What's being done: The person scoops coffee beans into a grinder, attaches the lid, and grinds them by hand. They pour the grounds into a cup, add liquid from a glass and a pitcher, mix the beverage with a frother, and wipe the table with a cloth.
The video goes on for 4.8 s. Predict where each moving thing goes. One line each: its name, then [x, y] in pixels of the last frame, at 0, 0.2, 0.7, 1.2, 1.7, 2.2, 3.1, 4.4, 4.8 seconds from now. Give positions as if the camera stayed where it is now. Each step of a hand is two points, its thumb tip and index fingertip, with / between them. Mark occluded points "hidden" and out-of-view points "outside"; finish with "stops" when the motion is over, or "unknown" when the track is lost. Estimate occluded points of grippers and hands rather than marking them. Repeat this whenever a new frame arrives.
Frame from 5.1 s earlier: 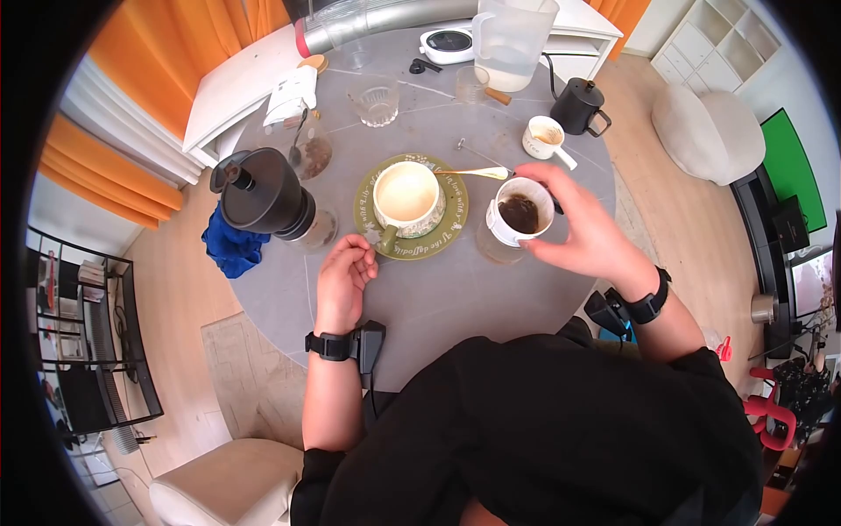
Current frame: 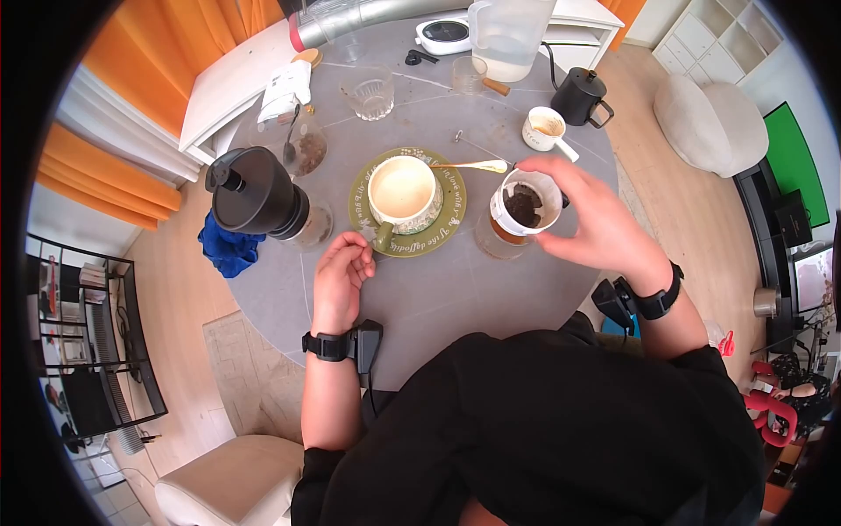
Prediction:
white coffee dripper with filter: [526, 204] [525, 205] [524, 207] [529, 209] [545, 182] [534, 211] stops
right hand: [544, 233]/[524, 171] [542, 235]/[522, 172] [545, 237]/[519, 172] [542, 236]/[526, 171] [551, 215]/[553, 136] [542, 240]/[532, 172] [538, 249]/[525, 187] [543, 241]/[541, 169] [540, 244]/[538, 177]

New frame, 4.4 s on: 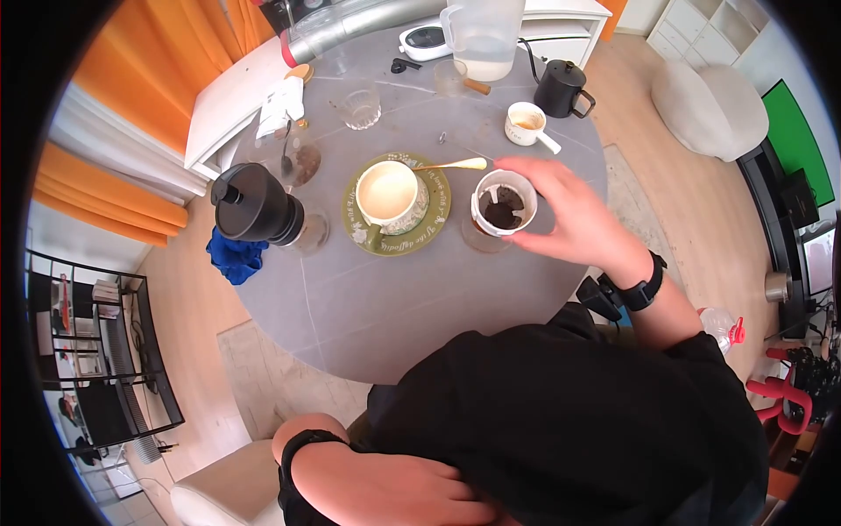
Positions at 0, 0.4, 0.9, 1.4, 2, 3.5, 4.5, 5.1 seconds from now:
white coffee dripper with filter: [503, 203] [500, 207] [541, 96] [531, 104] stops
smooth clear drinking glass: [482, 234] [482, 234] [482, 234] [482, 234] [469, 223] [402, 158] [363, 179] [442, 106]
left hand: outside [364, 430]/[358, 429] [327, 247]/[321, 257] [342, 233]/[346, 241] [362, 241]/[369, 240] [367, 239]/[380, 244] unknown
right hand: [514, 231]/[503, 162] [512, 234]/[501, 170] [538, 108]/[552, 70] [526, 123]/[544, 79] [484, 255]/[482, 187] [439, 184]/[423, 115] [407, 161]/[365, 161] [449, 110]/[462, 75]

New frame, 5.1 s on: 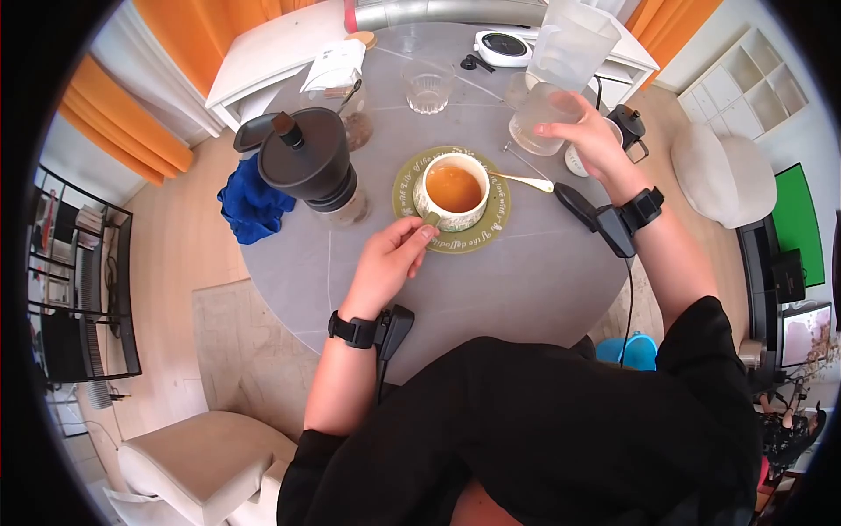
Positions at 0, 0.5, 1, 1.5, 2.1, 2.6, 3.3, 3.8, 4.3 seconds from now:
smooth clear drinking glass: [544, 120] [515, 135] [520, 132] [523, 133] [523, 141] [525, 140] [504, 110] [517, 112] [517, 112]
blue cloth: [254, 204] [254, 204] [254, 204] [254, 204] [254, 204] [254, 204] [254, 204] [261, 201] [249, 241]
right hand: [541, 125]/[551, 95] [506, 138]/[528, 110] [511, 147]/[534, 104] [515, 152]/[532, 103] [519, 158]/[537, 110] [522, 148]/[532, 97] [497, 117]/[511, 71] [590, 234]/[592, 189] [592, 275]/[595, 236]

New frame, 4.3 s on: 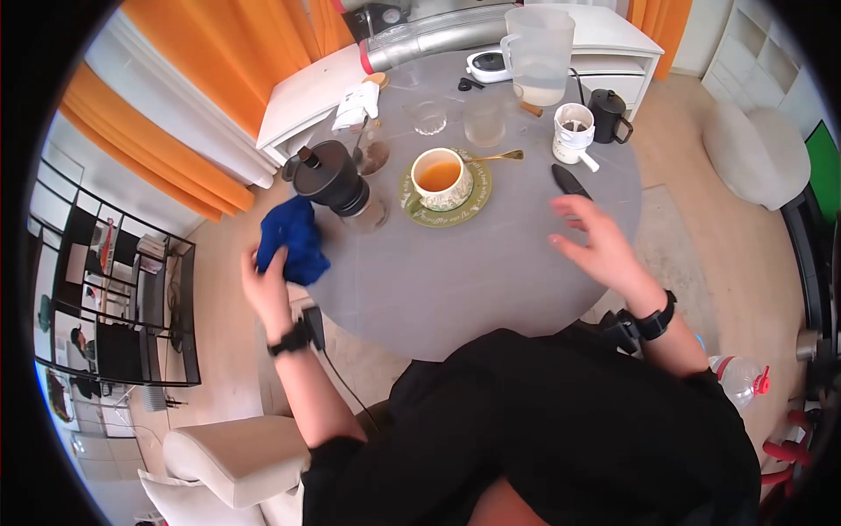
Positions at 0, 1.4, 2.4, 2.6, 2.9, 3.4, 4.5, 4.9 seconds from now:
floral teacup with green handle: [440, 178] [440, 179] [409, 131] [416, 135] [433, 151] [468, 167] stops
green saucer with lettering: [445, 189] [445, 188] [417, 147] [424, 150] [439, 166] [469, 180] stops
gold teaspoon: [495, 156] [493, 155] [486, 99] [491, 103] [501, 124] [529, 162] [524, 166] [524, 166]
blue cloth: [292, 241] [518, 181] [440, 215] [428, 232] [435, 281] [443, 280] [423, 272] [395, 287]
left hand: [282, 248]/[267, 241] [430, 214]/[429, 205] [380, 178]/[388, 169] [388, 180]/[398, 173] [410, 189]/[420, 187] [443, 195]/[444, 191] [364, 208]/[333, 185] [365, 211]/[335, 190]
right hand: [557, 240]/[554, 204] [522, 179]/[518, 144] [429, 207]/[413, 177] [436, 235]/[407, 214] [436, 289]/[398, 269] [441, 294]/[408, 266] [429, 300]/[393, 259] [389, 307]/[361, 266]

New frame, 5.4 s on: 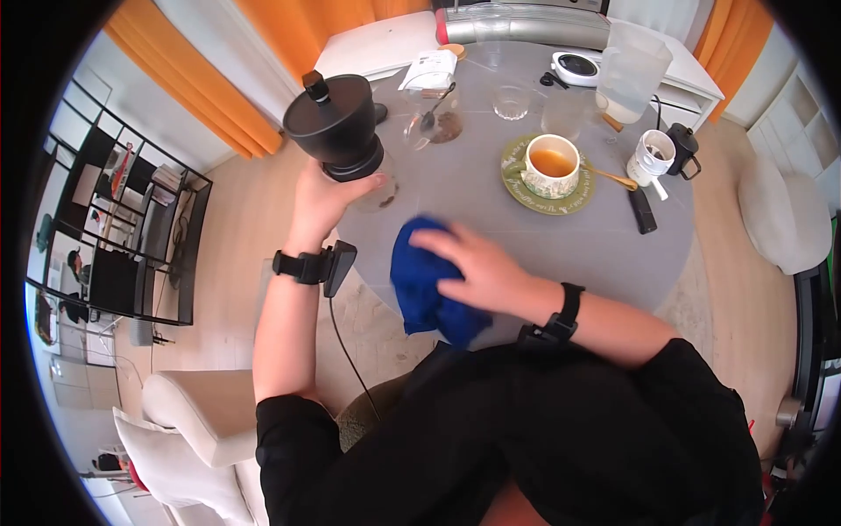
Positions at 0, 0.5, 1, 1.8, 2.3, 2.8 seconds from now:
blue cloth: [434, 281] [428, 201] [348, 258] [426, 295] [414, 274] [333, 314]
black hand coffee grinder with glass jar: [343, 138] [274, 166] [252, 163] [305, 177] [255, 201] [233, 189]
left hand: [380, 179]/[353, 146] [328, 202]/[305, 166] [302, 209]/[281, 172] [345, 216]/[322, 173] [308, 242]/[283, 194] [300, 232]/[280, 192]
right hand: [444, 283]/[419, 240] [416, 208]/[420, 174] [343, 253]/[321, 243] [428, 319]/[407, 281] [417, 281]/[406, 240] [329, 311]/[313, 286]

